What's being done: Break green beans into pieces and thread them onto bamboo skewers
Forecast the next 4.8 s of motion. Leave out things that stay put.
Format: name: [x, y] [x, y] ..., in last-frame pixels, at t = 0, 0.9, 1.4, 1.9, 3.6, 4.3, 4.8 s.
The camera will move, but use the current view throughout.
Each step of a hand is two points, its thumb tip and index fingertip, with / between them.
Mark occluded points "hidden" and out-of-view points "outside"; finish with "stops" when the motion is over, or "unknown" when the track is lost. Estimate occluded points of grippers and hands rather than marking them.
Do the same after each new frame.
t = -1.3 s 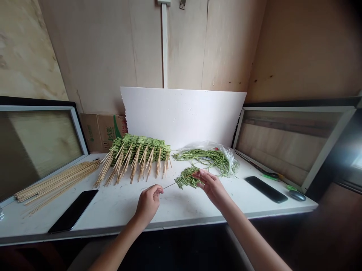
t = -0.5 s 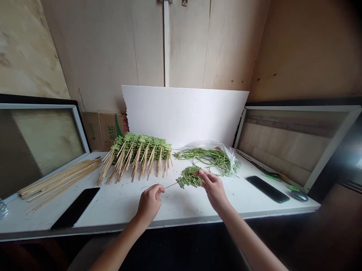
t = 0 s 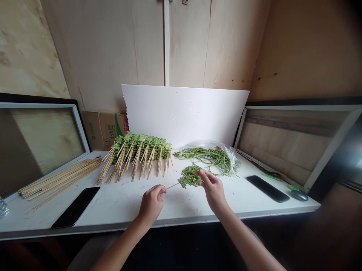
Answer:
bamboo skewer with green bean pieces: [183, 181] [185, 182] [184, 180] [185, 181] [150, 188] stops
long green bean: hidden hidden hidden hidden hidden [217, 139] [221, 156]
left hand: [160, 192]/[166, 194] [162, 192]/[168, 196] [163, 188]/[167, 194] [163, 188]/[167, 195] [136, 190]/[133, 193] unknown
right hand: [201, 172]/[197, 172] [192, 179]/[190, 180] [190, 180]/[189, 179] [193, 183]/[190, 185] unknown

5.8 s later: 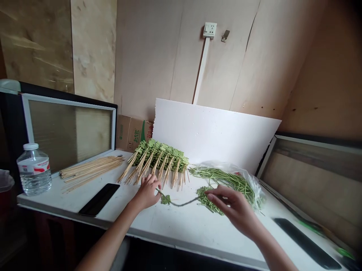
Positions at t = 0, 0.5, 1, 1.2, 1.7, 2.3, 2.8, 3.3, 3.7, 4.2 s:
long green bean: [181, 205] [160, 201] [161, 198] [162, 200] [162, 203] [164, 217] [161, 201] stops
left hand: [159, 191]/[160, 190] [199, 211]/[199, 216] [198, 210]/[197, 213] [201, 214]/[200, 217] [199, 215]/[198, 223] [190, 199]/[188, 209] [194, 207]/[194, 199] [201, 217]/[198, 211] [201, 215]/[200, 217] [195, 206]/[193, 214]
right hand: [209, 197]/[205, 195] [196, 214]/[193, 209] [200, 214]/[199, 211] [202, 216]/[202, 214] [198, 216]/[200, 218] [198, 217]/[198, 221] [211, 203]/[205, 208] [205, 212]/[202, 210] [202, 213]/[201, 215] [204, 210]/[202, 213]

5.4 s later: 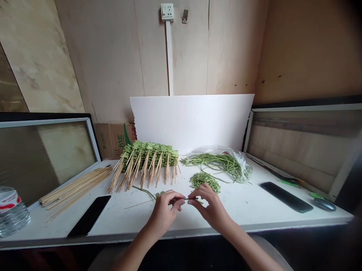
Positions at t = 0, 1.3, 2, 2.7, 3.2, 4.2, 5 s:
long green bean: [154, 197] [155, 201] [154, 198] [154, 197] [156, 197] [156, 199] [153, 206]
left hand: [186, 200]/[187, 200] [183, 200]/[187, 198] [186, 201]/[188, 203] [186, 201]/[188, 206] [186, 202]/[188, 200] [187, 205]/[188, 212] [181, 199]/[187, 198]
right hand: [190, 200]/[189, 201] [201, 188]/[200, 198] [188, 202]/[190, 202] [192, 196]/[192, 198] [201, 188]/[202, 200] [190, 203]/[189, 206] [202, 191]/[205, 201]

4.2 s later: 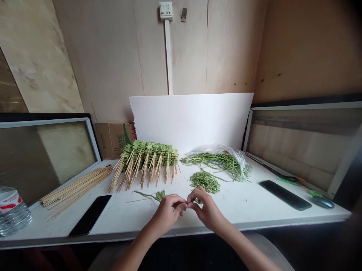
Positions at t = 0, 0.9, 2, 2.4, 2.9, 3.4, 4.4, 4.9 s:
long green bean: [156, 198] [153, 205] [153, 208] [148, 208] [152, 208] [152, 209] [147, 209] [150, 212]
left hand: [187, 203]/[188, 210] [181, 198]/[187, 197] [182, 205]/[189, 211] [178, 194]/[182, 195] [178, 196]/[183, 189] [181, 199]/[185, 202] [178, 194]/[182, 195] [178, 197]/[183, 185]
right hand: [190, 202]/[189, 205] [201, 189]/[205, 200] [190, 203]/[187, 209] [198, 191]/[200, 194] [197, 190]/[196, 193] [187, 202]/[187, 201] [199, 190]/[202, 194] [202, 186]/[202, 194]

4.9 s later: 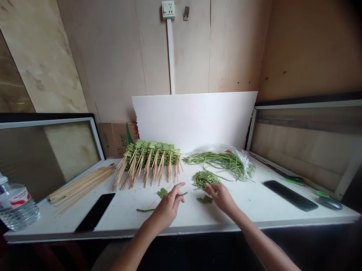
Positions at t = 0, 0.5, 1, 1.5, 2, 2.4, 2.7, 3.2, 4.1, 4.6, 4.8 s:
long green bean: [153, 210] [151, 215] [146, 205] [141, 195] [147, 201] [157, 200] [167, 200] [182, 199] [186, 201] [189, 208] [189, 208]
left hand: [181, 196]/[185, 184] [183, 199]/[189, 198] [183, 200]/[189, 211] [169, 185]/[173, 189] [173, 189]/[179, 188] [174, 189]/[180, 189] [173, 189]/[180, 186] [183, 201]/[190, 188] [183, 200]/[190, 206] [185, 206]/[193, 217] [184, 206]/[192, 215]
right hand: [205, 185]/[204, 193] [193, 197]/[191, 196] [189, 201]/[190, 207] [196, 192]/[197, 193] [209, 185]/[214, 199] [213, 198]/[213, 202] [208, 194]/[209, 198] [190, 199]/[189, 201] [191, 200]/[191, 202] [193, 205]/[193, 211] [193, 203]/[195, 211]

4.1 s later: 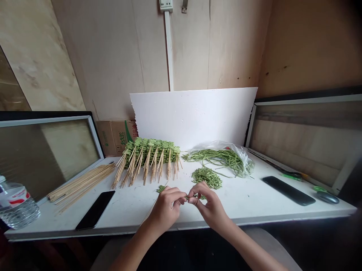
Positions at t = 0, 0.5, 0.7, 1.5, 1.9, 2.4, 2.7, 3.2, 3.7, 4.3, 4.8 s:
long green bean: [186, 198] [188, 205] [188, 205] [179, 189] [184, 195] [186, 197] [187, 204] [191, 204] [189, 200] [187, 195] [188, 195]
left hand: [182, 197]/[190, 202] [184, 203]/[192, 213] [183, 202]/[191, 212] [179, 190]/[187, 184] [184, 197]/[188, 188] [186, 198]/[189, 199] [181, 202]/[187, 212] [180, 202]/[187, 211] [180, 189]/[187, 191] [184, 194]/[189, 189] [186, 195]/[189, 195]
right hand: [190, 196]/[190, 199] [192, 201]/[193, 208] [192, 200]/[194, 207] [203, 184]/[204, 192] [189, 199]/[188, 197] [190, 197]/[190, 198] [188, 202]/[189, 207] [194, 212]/[195, 216] [200, 188]/[204, 191] [193, 195]/[191, 194] [190, 197]/[190, 194]

